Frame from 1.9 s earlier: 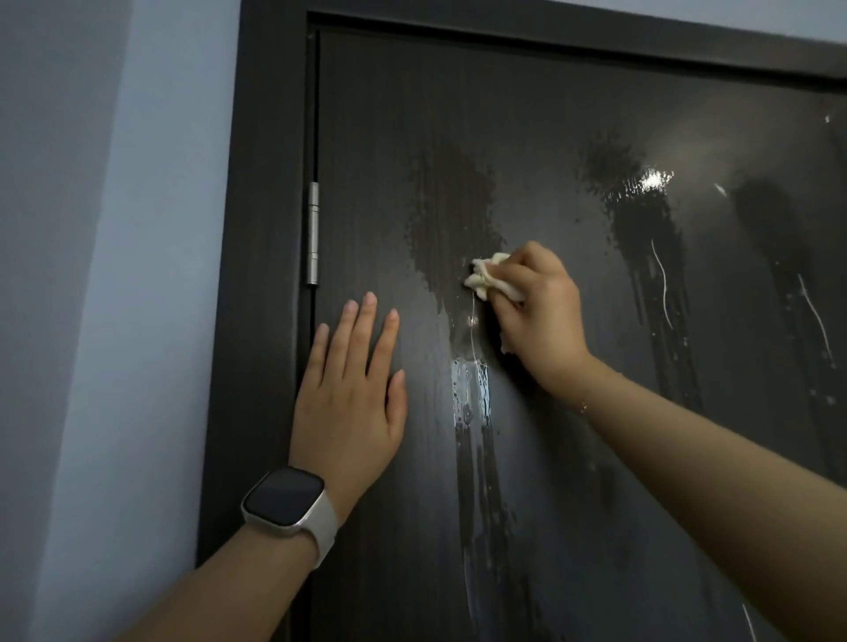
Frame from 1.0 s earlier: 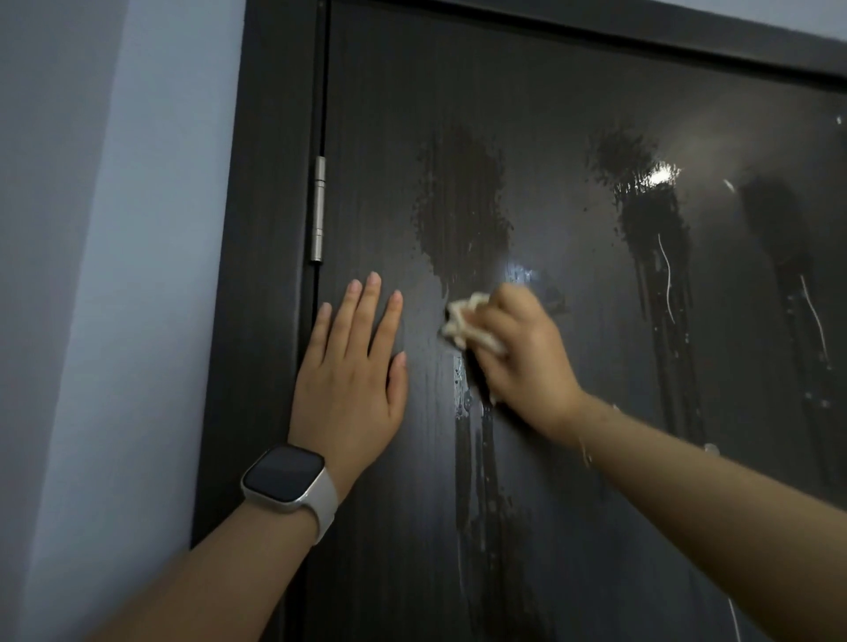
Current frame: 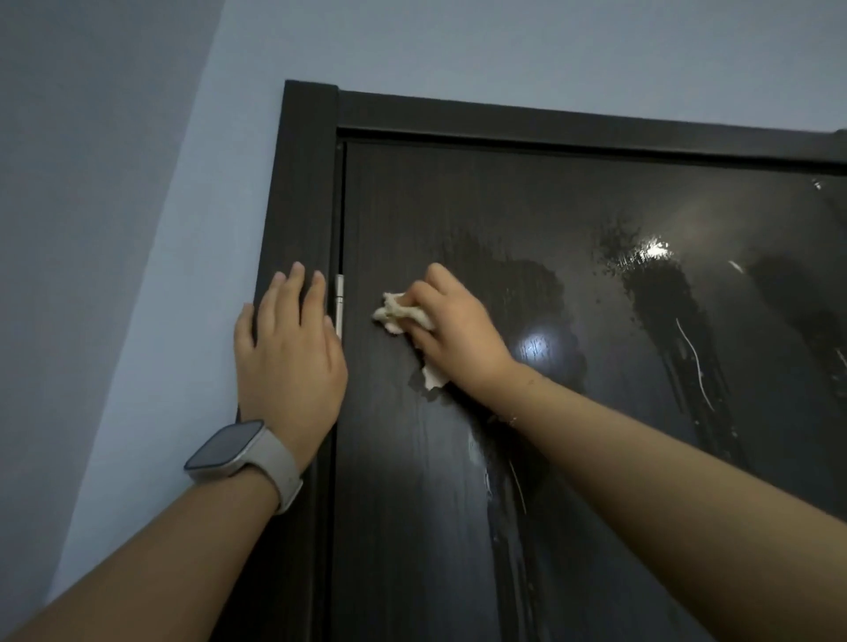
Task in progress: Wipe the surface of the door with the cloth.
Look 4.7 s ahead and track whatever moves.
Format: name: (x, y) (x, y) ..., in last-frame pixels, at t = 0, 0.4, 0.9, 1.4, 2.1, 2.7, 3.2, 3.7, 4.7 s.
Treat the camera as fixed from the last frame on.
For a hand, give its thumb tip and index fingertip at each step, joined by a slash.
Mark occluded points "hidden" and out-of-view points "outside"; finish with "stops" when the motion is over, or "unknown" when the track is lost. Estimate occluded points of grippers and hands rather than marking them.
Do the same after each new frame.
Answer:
small cream cloth: (402, 318) (400, 250) (458, 191) (517, 177) (517, 162) (356, 216) (368, 506) outside (531, 538)
left hand: (317, 322)/(309, 278) (320, 327)/(309, 281) (321, 322)/(310, 281) (319, 320)/(311, 282) (320, 321)/(312, 283) (319, 329)/(310, 289) (313, 441)/(296, 383) (343, 551)/(315, 475) (338, 566)/(314, 494)
right hand: (413, 321)/(413, 314) (418, 253)/(416, 242) (474, 196)/(480, 176) (523, 194)/(537, 165) (525, 172)/(539, 149) (359, 215)/(354, 213) (395, 500)/(366, 493) outside (566, 559)/(547, 541)

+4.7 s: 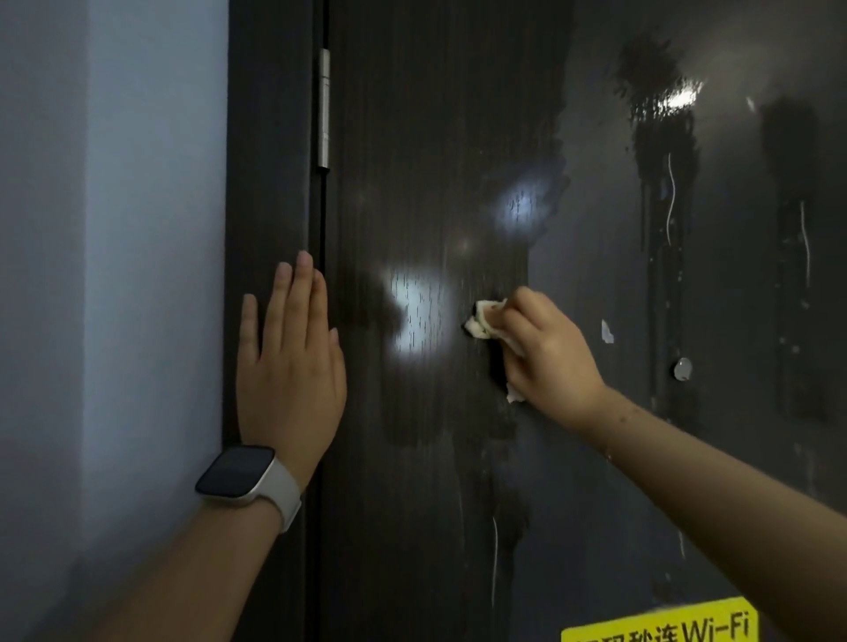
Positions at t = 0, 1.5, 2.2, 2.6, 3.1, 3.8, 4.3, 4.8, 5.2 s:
small cream cloth: (488, 323) (496, 214) (473, 559) (484, 600) (501, 633) (499, 543) (497, 553) (497, 611) (500, 568)
left hand: (328, 327)/(306, 272) (327, 329)/(305, 270) (325, 465)/(306, 406) (313, 486)/(299, 428) (376, 549)/(334, 486) (406, 620)/(361, 518) (401, 621)/(357, 518) stops
right hand: (513, 337)/(501, 326) (514, 218)/(496, 208) (480, 568)/(470, 561) (496, 594)/(468, 582) (500, 631)/(498, 612) (505, 539)/(501, 528) (501, 541)/(497, 535) (476, 606)/(490, 596) (509, 567)/(501, 557)

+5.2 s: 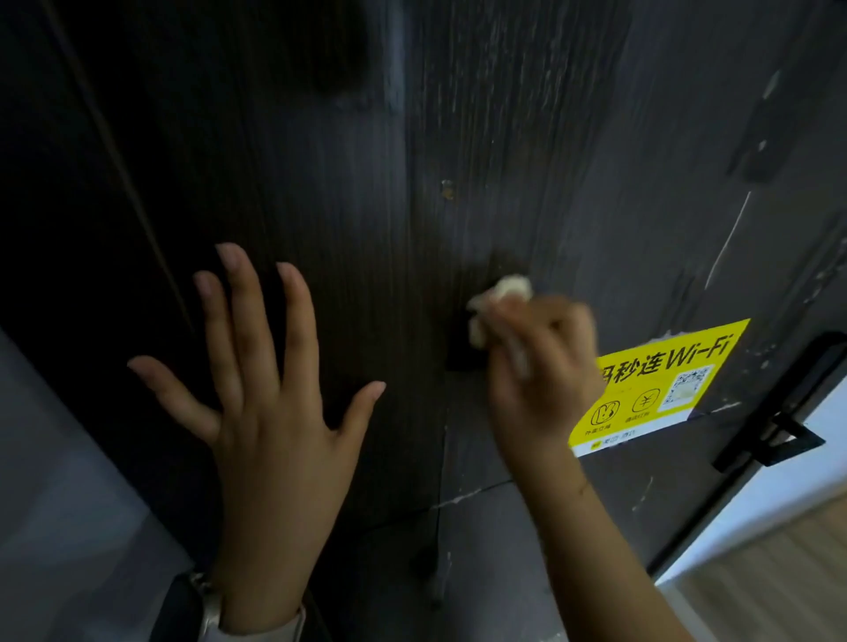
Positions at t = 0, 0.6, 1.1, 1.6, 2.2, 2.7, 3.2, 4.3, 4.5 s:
small cream cloth: (500, 307) (501, 349) (524, 270) (512, 313) (516, 308) (527, 319) (488, 331) (443, 432) (444, 189)
left hand: (375, 371)/(277, 257) (373, 371)/(273, 258) (374, 369)/(273, 256) (375, 370)/(271, 257) (377, 367)/(271, 250) (381, 366)/(273, 249) (383, 370)/(277, 247) (308, 412)/(179, 331) (268, 426)/(165, 356)
right hand: (512, 305)/(502, 295) (496, 336)/(493, 324) (520, 261)/(519, 264) (518, 305)/(513, 297) (510, 302)/(517, 283) (488, 347)/(482, 313) (463, 357)/(445, 320) (430, 452)/(391, 427) (430, 238)/(386, 193)

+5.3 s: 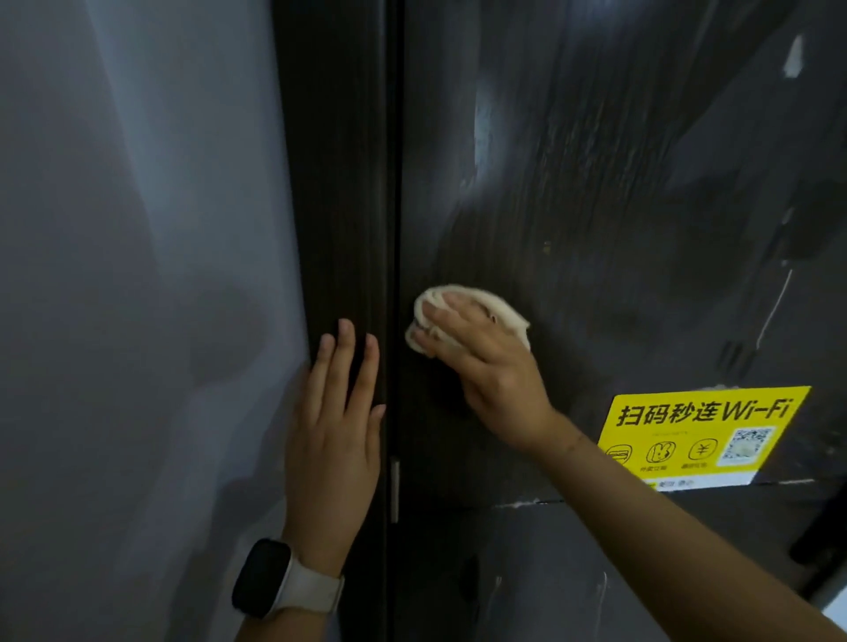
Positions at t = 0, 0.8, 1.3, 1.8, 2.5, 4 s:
small cream cloth: (468, 318) outside (444, 393) (547, 424) (565, 483) (586, 451)
left hand: (377, 407)/(366, 335) (373, 405)/(349, 306) (375, 423)/(350, 347) (393, 458)/(352, 384) (400, 465)/(365, 415) (395, 461)/(360, 412)
right hand: (454, 339)/(422, 318) outside (416, 423)/(394, 399) (530, 447)/(515, 416) (548, 504)/(546, 475) (559, 469)/(560, 436)

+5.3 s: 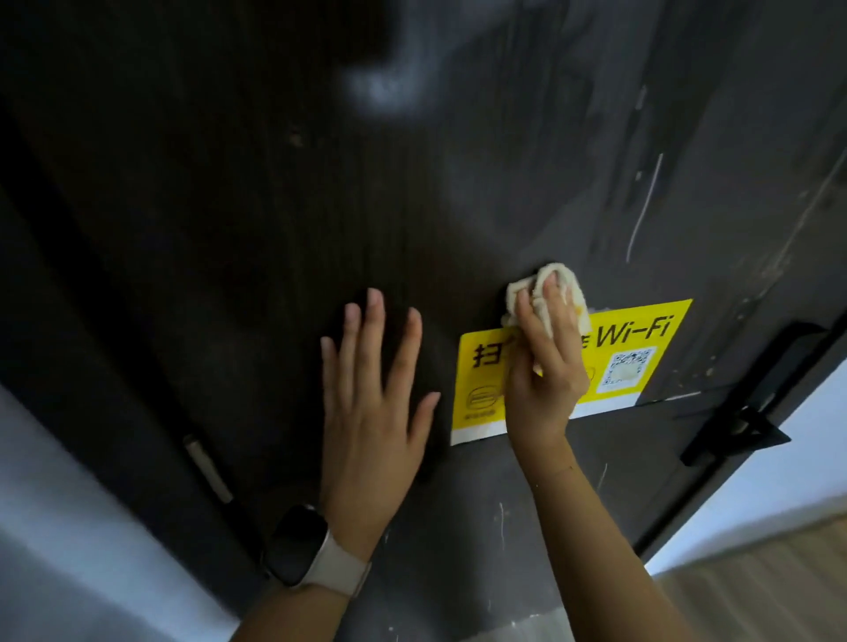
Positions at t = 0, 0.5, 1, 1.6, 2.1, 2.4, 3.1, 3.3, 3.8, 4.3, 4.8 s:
small cream cloth: (548, 299) (615, 300) (696, 262) (623, 271) (645, 249) (679, 177) (696, 167) (677, 211) (646, 249) (672, 191) (677, 203)
left hand: (430, 385)/(402, 308) (500, 353)/(439, 276) (501, 352)/(439, 276) (514, 339)/(467, 257) (520, 304)/(468, 210) stops
right hand: (536, 331)/(522, 296) (592, 335)/(583, 290) (652, 300)/(672, 246) (602, 312)/(581, 261) (613, 296)/(609, 229) (628, 215)/(636, 150) (643, 189)/(655, 150) (632, 230)/(634, 200) (622, 261)/(608, 240) (669, 171)/(693, 121) (688, 164)/(688, 176)

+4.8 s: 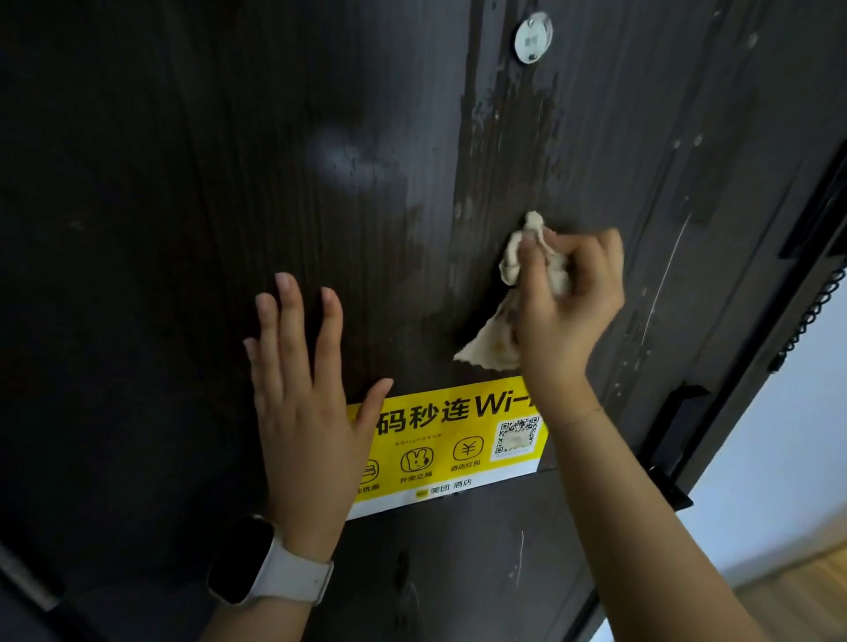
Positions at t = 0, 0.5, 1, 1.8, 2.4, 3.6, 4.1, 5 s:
small cream cloth: (524, 281) (500, 276) (498, 265) (422, 360) (394, 302) (505, 96) (544, 33) (350, 308)
left hand: (383, 371)/(316, 289) (384, 373)/(318, 290) (383, 371)/(318, 287) (318, 348)/(254, 271) (263, 278)/(180, 190) (267, 293)/(192, 196) (268, 297)/(194, 199) (179, 294)/(146, 190)
right hand: (528, 246)/(531, 256) (504, 247)/(505, 256) (507, 235)/(508, 249) (391, 378)/(370, 347) (396, 321)/(369, 276) (506, 146)/(501, 56) (554, 95)/outside (289, 341)/(253, 313)

